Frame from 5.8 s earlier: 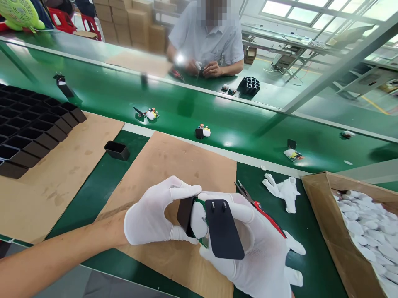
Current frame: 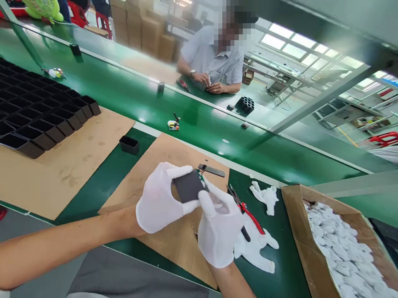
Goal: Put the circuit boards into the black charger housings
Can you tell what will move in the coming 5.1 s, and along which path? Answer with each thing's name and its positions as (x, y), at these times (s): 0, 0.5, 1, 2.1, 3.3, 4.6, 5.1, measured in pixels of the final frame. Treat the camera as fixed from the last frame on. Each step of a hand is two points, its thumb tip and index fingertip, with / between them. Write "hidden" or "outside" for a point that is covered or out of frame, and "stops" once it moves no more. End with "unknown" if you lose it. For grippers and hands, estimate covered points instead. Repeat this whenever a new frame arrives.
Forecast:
black charger housing: (188, 187) (198, 240) (190, 219) (163, 207) (158, 213) (147, 216) (144, 217)
circuit board with black plug cap: (201, 177) (208, 192) (217, 211) (168, 203) (163, 207) (155, 210) (150, 206)
left hand: (196, 196)/(190, 171) (199, 255)/(204, 216) (151, 237)/(148, 194) (134, 198)/(137, 189) (133, 196)/(135, 190) (148, 212)/(148, 204) (146, 211)/(147, 203)
right hand: (200, 193)/(203, 185) (206, 240)/(181, 221) (191, 230)/(201, 220) (162, 211)/(162, 201) (160, 218)/(163, 205) (153, 221)/(163, 206) (149, 220)/(145, 210)

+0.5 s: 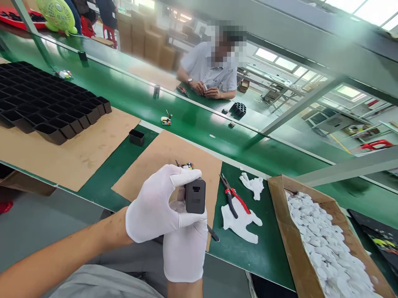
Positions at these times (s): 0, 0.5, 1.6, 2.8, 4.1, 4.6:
black charger housing: (195, 196) (190, 184) (167, 184) (163, 189) (154, 190) (152, 190)
circuit board with black plug cap: (203, 166) (209, 176) (171, 181) (167, 184) (161, 186) (157, 181)
left hand: (196, 204)/(199, 173) (161, 191)/(159, 163) (144, 175)/(146, 170) (144, 174)/(145, 169) (155, 188)/(155, 181) (153, 187)/(154, 180)
right hand: (201, 200)/(182, 187) (190, 190)/(198, 185) (166, 188)/(167, 179) (165, 193)/(167, 182) (159, 193)/(168, 182) (157, 191)/(153, 183)

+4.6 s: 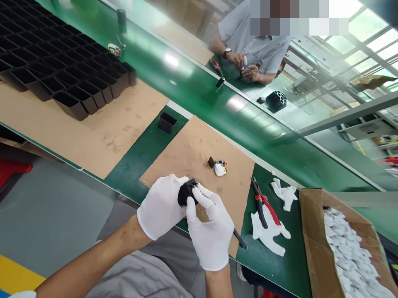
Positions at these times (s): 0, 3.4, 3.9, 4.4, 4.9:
black charger housing: (186, 195) hidden (242, 231) (260, 163) (268, 132)

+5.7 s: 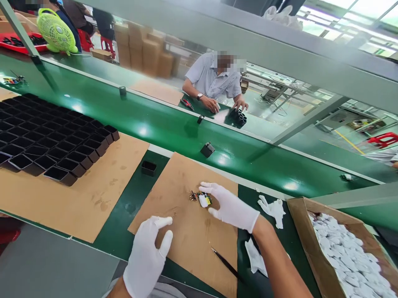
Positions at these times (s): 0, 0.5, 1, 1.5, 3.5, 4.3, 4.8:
black charger housing: (149, 168) (151, 169) (213, 221) (214, 231) hidden (215, 227) (209, 229)
circuit board with black plug cap: (204, 199) (217, 204) (252, 227) (254, 235) (229, 230) (225, 229) (224, 228)
left hand: (165, 228)/(168, 218) (162, 175)/(152, 161) (215, 236)/(219, 214) (211, 237)/(221, 214) unknown
right hand: (210, 205)/(201, 189) (208, 205)/(210, 201) (258, 234)/(248, 205) (273, 253)/(251, 215) (222, 243)/(230, 223) (218, 244)/(227, 223) (213, 237)/(222, 219)

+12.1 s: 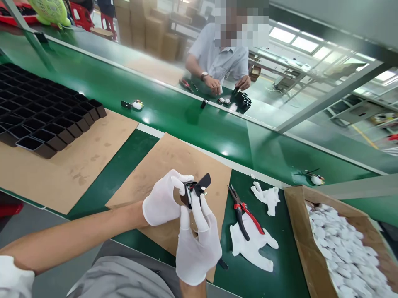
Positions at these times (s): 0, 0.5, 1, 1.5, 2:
black charger housing: (189, 195) (190, 197) (190, 200) (170, 201) (169, 200)
circuit board with black plug cap: (195, 192) (198, 190) (200, 187) (174, 199) (175, 200)
left hand: (192, 203)/(182, 193) (181, 191)/(172, 181) (176, 162)/(173, 159) (164, 171)/(164, 170) (171, 210)/(170, 197)

